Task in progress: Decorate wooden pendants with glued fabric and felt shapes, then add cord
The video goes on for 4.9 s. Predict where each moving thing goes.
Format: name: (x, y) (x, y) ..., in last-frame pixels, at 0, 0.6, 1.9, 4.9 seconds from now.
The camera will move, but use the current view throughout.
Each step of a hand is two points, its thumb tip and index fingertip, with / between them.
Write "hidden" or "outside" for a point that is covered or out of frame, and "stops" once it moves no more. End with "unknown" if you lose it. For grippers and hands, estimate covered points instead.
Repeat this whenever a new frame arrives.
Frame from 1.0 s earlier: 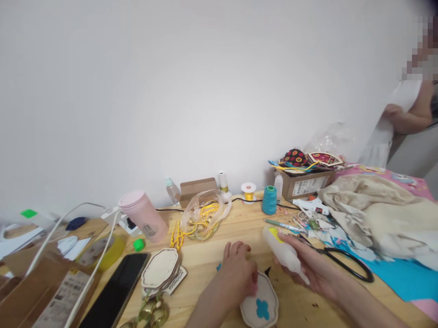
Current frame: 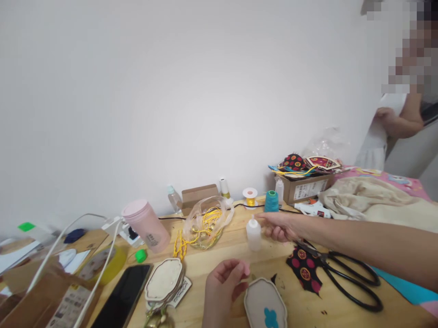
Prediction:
large black scissors: (331, 266) (331, 266) hidden (300, 300)
pink felt flower: (246, 269) (266, 273) (279, 282) (273, 288)
left hand: (245, 263)/(243, 265) (271, 274)/(257, 264) (281, 268)/(263, 258) (282, 286)/(259, 251)
right hand: (258, 213)/(259, 224) (289, 251)/(291, 265) unknown

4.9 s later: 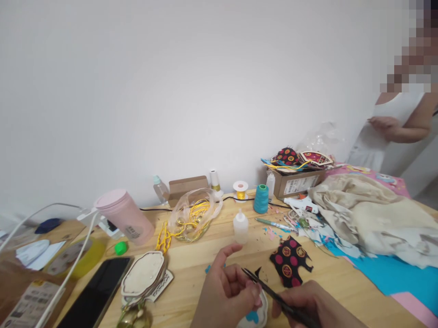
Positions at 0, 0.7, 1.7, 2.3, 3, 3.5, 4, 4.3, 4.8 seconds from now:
white plastic glue bottle: (241, 228) (241, 228) (241, 228) (225, 270) (267, 269) (251, 270) (251, 272) (250, 265) (255, 274)
large black scissors: (281, 302) (319, 262) stops
pink felt flower: (254, 287) (238, 269) (230, 287) (212, 305) hidden hidden hidden hidden hidden
fabric-covered wooden pendant: (256, 308) (256, 308) (256, 308) (256, 308) (250, 300) (248, 303) stops
left hand: (262, 286)/(243, 248) (238, 266)/(228, 251) (230, 284)/(231, 288) (210, 299)/(215, 303) outside outside outside outside outside
right hand: outside (322, 263)/(305, 246) (238, 280)/(236, 292) (237, 279)/(226, 253) (257, 278)/(257, 266) (240, 277)/(252, 272) (238, 282)/(253, 279) (238, 272)/(252, 272) (239, 284)/(254, 280)

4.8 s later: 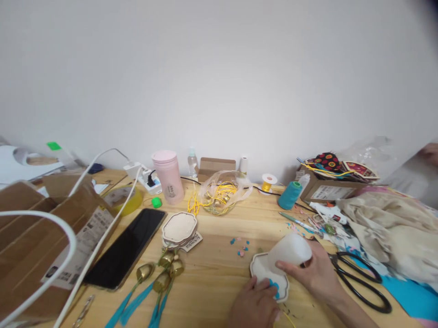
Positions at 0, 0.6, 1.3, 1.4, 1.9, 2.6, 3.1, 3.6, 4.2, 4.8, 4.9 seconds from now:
white plastic glue bottle: (287, 252) (288, 248) (285, 249) (281, 250) (289, 248) (291, 244) (294, 243) (295, 246) (313, 234) (321, 237) (322, 237)
pink felt flower: hidden hidden hidden hidden hidden hidden hidden hidden (273, 286) (267, 264) (266, 263)
left hand: (281, 309)/(280, 306) (280, 308)/(278, 307) (281, 310)/(280, 307) (282, 310)/(280, 307) (280, 311)/(279, 308) (280, 308)/(278, 307) (280, 309)/(276, 306) (279, 311)/(274, 308) (273, 280)/(273, 286) (268, 258)/(265, 264) (266, 257)/(264, 263)
right hand: (273, 256)/(285, 257) (275, 249)/(287, 254) (271, 252)/(284, 255) (270, 252)/(283, 255) (274, 253)/(286, 254) (277, 249)/(287, 251) (282, 249)/(290, 250) (284, 247)/(289, 246) (310, 231)/(306, 229) (315, 234)/(311, 234) (316, 234)/(313, 234)

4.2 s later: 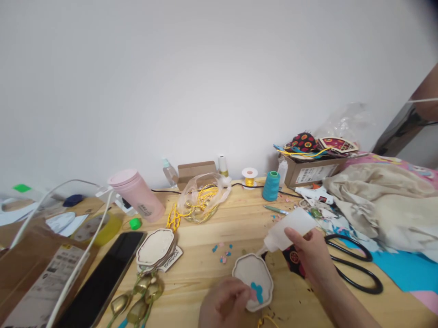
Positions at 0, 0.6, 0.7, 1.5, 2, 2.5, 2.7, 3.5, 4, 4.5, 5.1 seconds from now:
white plastic glue bottle: (288, 230) (295, 233) (295, 232) (296, 232) (297, 233) (298, 231) (299, 231) (299, 231) (297, 231) (294, 227) (287, 228)
pink felt flower: (252, 294) (249, 269) stops
blue felt flower: (257, 292) (257, 292) (257, 292) (257, 292) (257, 292) (257, 292) (257, 292) (257, 292) (257, 292) (257, 291) (250, 268)
left hand: (249, 289)/(252, 294) (248, 263)/(247, 269) (247, 262)/(247, 268) (244, 259)/(246, 263) (251, 298)/(252, 268) (255, 307)/(253, 269) (256, 308)/(252, 269) (253, 289)/(258, 279) (251, 293)/(250, 278) (252, 295)/(256, 288) (250, 265)/(241, 252)
right hand: (284, 227)/(284, 225) (288, 230)/(288, 229) (289, 231)/(289, 229) (289, 231)/(290, 231) (290, 231)/(289, 229) (292, 230)/(289, 226) (291, 229)/(288, 226) (292, 230)/(287, 226) (293, 227)/(290, 224) (297, 218)/(291, 216) (291, 218)/(286, 216)

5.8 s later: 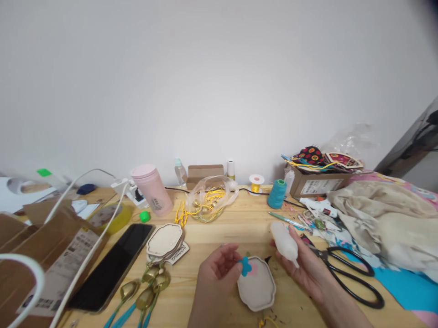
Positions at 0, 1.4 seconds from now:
white plastic glue bottle: (285, 243) (282, 257)
right hand: (283, 226)/(277, 226) (276, 239)/(269, 245)

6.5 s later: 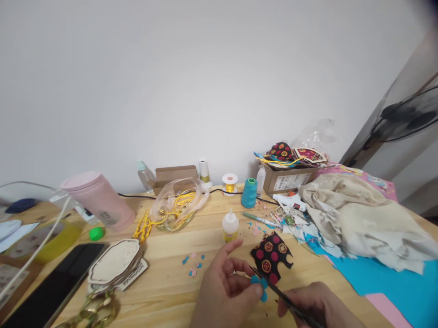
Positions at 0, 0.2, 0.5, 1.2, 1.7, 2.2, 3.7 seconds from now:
blue felt flower: (259, 288) (260, 290) (259, 293) (256, 297) (255, 301) (255, 297) (250, 283)
left hand: (263, 284)/(242, 243) (261, 287)/(242, 240) (258, 292)/(241, 237) (250, 301)/(242, 234) (250, 304)/(247, 234) (254, 304)/(245, 235) (258, 291)/(241, 242)

